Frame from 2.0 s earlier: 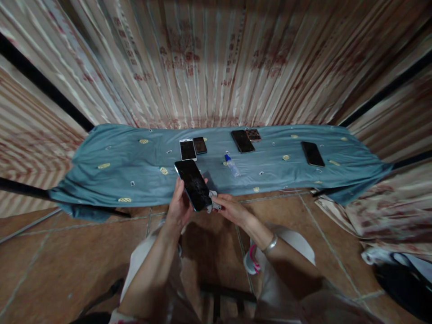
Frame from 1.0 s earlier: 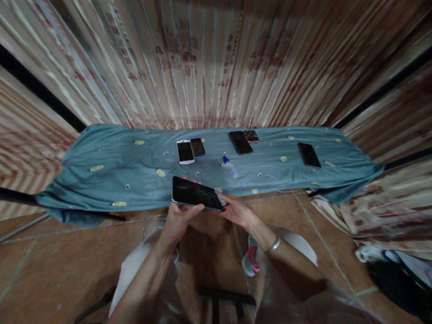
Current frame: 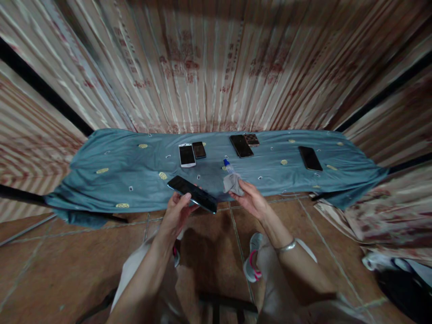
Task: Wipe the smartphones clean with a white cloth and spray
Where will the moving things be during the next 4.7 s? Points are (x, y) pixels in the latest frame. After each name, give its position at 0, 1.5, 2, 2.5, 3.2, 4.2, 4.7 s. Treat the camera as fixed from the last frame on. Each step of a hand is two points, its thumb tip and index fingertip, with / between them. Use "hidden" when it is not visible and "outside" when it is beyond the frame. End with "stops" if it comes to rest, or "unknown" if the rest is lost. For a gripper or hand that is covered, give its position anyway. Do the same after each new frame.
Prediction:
light blue smartphone with cracked screen: (192, 193) (206, 195) (216, 216) (210, 205) (215, 220) (212, 206) (207, 201)
small white cloth: (233, 184) (200, 213) (217, 190) (206, 205) (219, 191) (224, 196) (221, 204)
left hand: (191, 193)/(191, 186) (197, 190)/(215, 193) (212, 196)/(219, 194) (199, 193)/(210, 189) (216, 201)/(223, 209) (206, 195)/(216, 196) (199, 190)/(210, 194)
right hand: (236, 182)/(233, 183) (197, 254)/(194, 213) (212, 208)/(213, 182) (201, 234)/(200, 201) (221, 196)/(215, 182) (223, 190)/(220, 192) (218, 198)/(214, 202)

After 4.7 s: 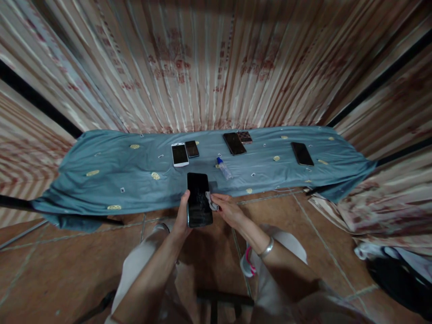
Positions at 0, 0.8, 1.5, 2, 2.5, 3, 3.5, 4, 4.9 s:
light blue smartphone with cracked screen: (199, 199) (209, 207) (197, 198) (195, 197) (208, 210) (206, 213) (192, 200) (185, 195) (198, 215)
small white cloth: (213, 202) (211, 185) (189, 209) (198, 208) (206, 192) (204, 189) (185, 215) (182, 218) (193, 199)
left hand: (191, 189)/(202, 192) (196, 195)/(215, 195) (183, 192)/(204, 194) (183, 189)/(203, 193) (197, 196)/(213, 193) (196, 197)/(212, 198) (178, 193)/(200, 198) (171, 190)/(196, 191) (185, 199)/(202, 193)
right hand: (209, 195)/(206, 200) (213, 183)/(208, 180) (195, 216)/(183, 208) (203, 212)/(192, 206) (210, 194)/(200, 185) (209, 193)/(199, 182) (195, 222)/(179, 212) (194, 223)/(177, 216) (199, 207)/(187, 193)

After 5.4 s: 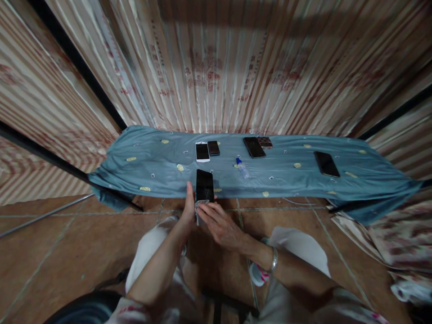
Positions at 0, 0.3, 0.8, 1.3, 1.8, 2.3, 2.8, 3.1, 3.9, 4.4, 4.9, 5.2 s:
light blue smartphone with cracked screen: (205, 190) (201, 188) (211, 198) (220, 207) (219, 203) (218, 198) (208, 190) (201, 187) (203, 183) (205, 184) (217, 185) (215, 184)
small white cloth: (200, 208) (203, 207) (204, 205) (215, 188) (224, 182) (226, 186) (218, 198) (214, 204) (217, 205) (218, 206) (227, 202) (223, 202)
left hand: (190, 184)/(213, 193) (191, 180)/(209, 185) unknown
right hand: (210, 222)/(195, 209) (215, 218)/(199, 205) (214, 215)/(199, 202) (220, 194)/(211, 181) (224, 185)/(221, 176) (223, 184)/(220, 188) (215, 196)/(212, 199) (212, 201)/(210, 204) unknown

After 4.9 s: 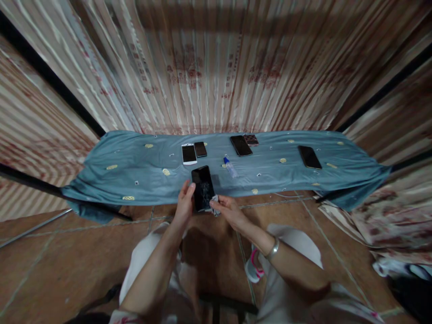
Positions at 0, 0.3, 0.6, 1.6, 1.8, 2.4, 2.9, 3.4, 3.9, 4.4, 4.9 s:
light blue smartphone with cracked screen: (204, 188) (202, 188) (200, 190) (209, 201) (211, 203) (211, 199) (214, 199) (210, 197) (211, 197) (211, 197) (197, 186)
small white cloth: (215, 204) (211, 205) (205, 205) (201, 193) (207, 182) (215, 175) (215, 176) (208, 182) (214, 178) (210, 181) (203, 191)
right hand: (207, 202)/(209, 206) (208, 208)/(208, 207) (206, 211)/(198, 195) (210, 206)/(197, 190) (215, 195)/(204, 181) (216, 184)/(213, 171) (213, 187)/(211, 171) (210, 196)/(205, 178) (216, 186)/(210, 174) (212, 191)/(207, 176) (206, 207)/(198, 191)

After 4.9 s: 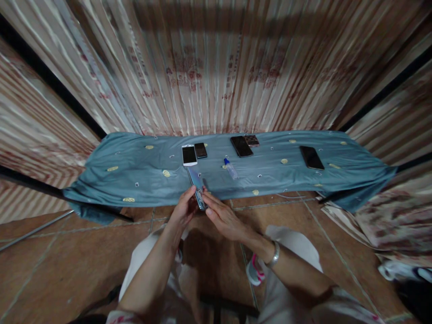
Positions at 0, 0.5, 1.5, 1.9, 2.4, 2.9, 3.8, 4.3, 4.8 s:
light blue smartphone with cracked screen: (196, 187) (209, 197) (218, 203) (214, 201) (206, 198) (199, 195) stops
small white cloth: (202, 193) (206, 186) (216, 182) (214, 185) (209, 192) (205, 195) (212, 210) (212, 215) (215, 204)
left hand: (198, 185)/(204, 188) (210, 194)/(214, 196) (220, 207)/(211, 189) (216, 201)/(202, 183) (208, 195)/(207, 190) (200, 191)/(199, 187) (207, 196)/(187, 175) (211, 199)/(191, 174) (211, 195)/(196, 181)
right hand: (205, 209)/(197, 193) (214, 199)/(203, 185) (218, 184)/(211, 180) (215, 189)/(207, 185) (207, 198)/(201, 197) (206, 202)/(202, 202) (207, 213)/(205, 213) (208, 213)/(210, 218) (209, 209)/(208, 210)

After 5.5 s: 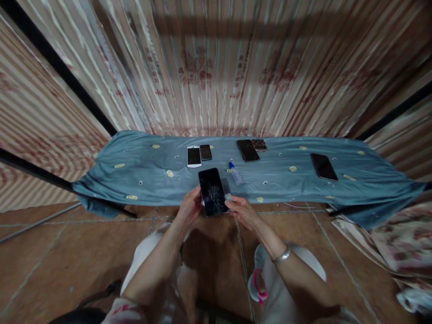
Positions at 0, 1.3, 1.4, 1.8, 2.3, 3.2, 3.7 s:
light blue smartphone with cracked screen: (213, 192) (226, 186) (224, 186) (219, 181) (228, 193) (227, 193) (219, 188)
small white cloth: (228, 199) (237, 184) (237, 182) (219, 189) (234, 174) (235, 175) (228, 178)
left hand: (204, 186)/(205, 188) (233, 204)/(220, 183) (232, 203)/(220, 184) (217, 185)/(219, 187) (229, 198)/(231, 193) (227, 199)/(228, 192) (216, 191)/(220, 191)
right hand: (224, 202)/(221, 201) (231, 182)/(228, 185) (229, 184)/(226, 186) (218, 203)/(216, 184) (230, 185)/(232, 169) (230, 187)/(232, 172) (224, 188)/(225, 175)

